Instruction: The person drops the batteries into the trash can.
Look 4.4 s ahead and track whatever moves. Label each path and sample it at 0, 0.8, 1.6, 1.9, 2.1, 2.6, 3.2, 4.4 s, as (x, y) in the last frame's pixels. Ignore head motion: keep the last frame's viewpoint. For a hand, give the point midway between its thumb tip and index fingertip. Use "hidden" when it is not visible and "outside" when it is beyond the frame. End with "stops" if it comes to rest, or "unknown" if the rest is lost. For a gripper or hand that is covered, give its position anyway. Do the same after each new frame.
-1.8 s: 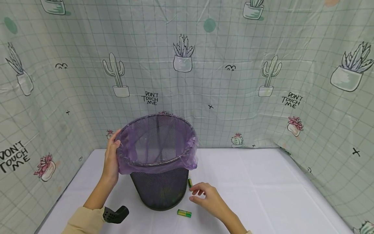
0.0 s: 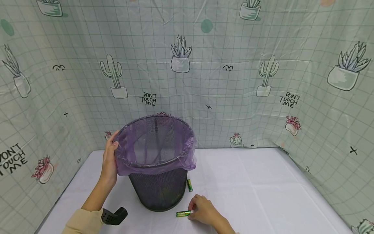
green and yellow battery: (183, 214) (183, 212) (187, 198) (189, 194) (189, 188) (186, 172) (176, 157) hidden
right hand: (190, 213) (189, 212) (192, 197) (192, 189) (193, 184) (189, 169) (178, 156) (155, 156)

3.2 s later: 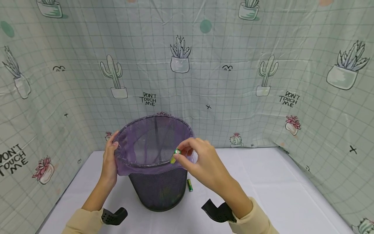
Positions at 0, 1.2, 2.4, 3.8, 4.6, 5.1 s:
right hand: (178, 155) (155, 156) (187, 160) (195, 179) (193, 187) (194, 188)

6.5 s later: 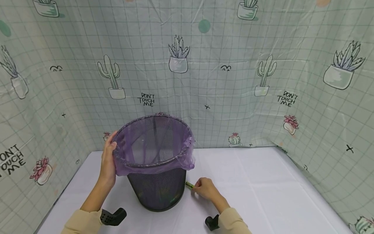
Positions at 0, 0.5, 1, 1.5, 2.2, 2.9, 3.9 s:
green and yellow battery: (190, 185) (191, 180) (198, 168) (201, 156) (194, 139) (180, 141) hidden
right hand: (196, 189) (197, 184) (202, 173) (206, 161) (199, 145) (184, 140) (186, 141)

